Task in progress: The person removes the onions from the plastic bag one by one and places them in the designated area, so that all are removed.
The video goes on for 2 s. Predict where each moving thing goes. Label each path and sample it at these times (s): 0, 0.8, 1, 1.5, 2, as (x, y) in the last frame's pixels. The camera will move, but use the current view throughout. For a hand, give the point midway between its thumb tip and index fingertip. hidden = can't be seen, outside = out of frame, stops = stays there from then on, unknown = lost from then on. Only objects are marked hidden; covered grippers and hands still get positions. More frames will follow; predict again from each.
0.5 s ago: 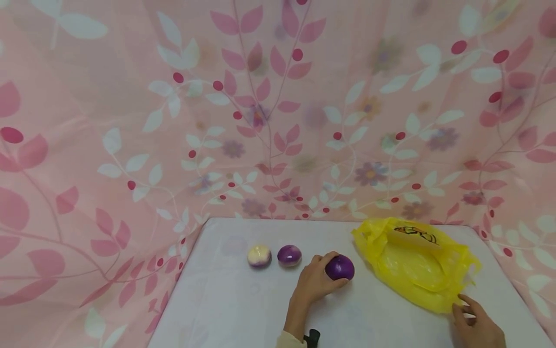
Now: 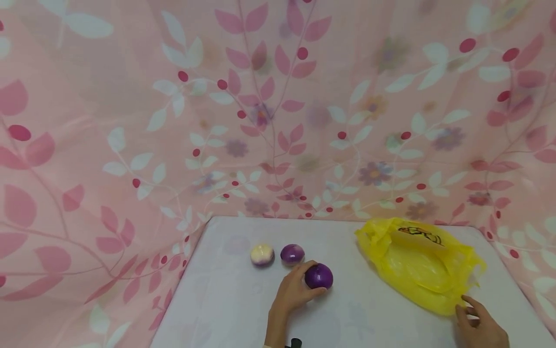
dark purple onion: (319, 277) (288, 279) (281, 277) (276, 275) (275, 275)
left hand: (321, 278) (289, 278) (281, 277) (275, 274) (273, 274)

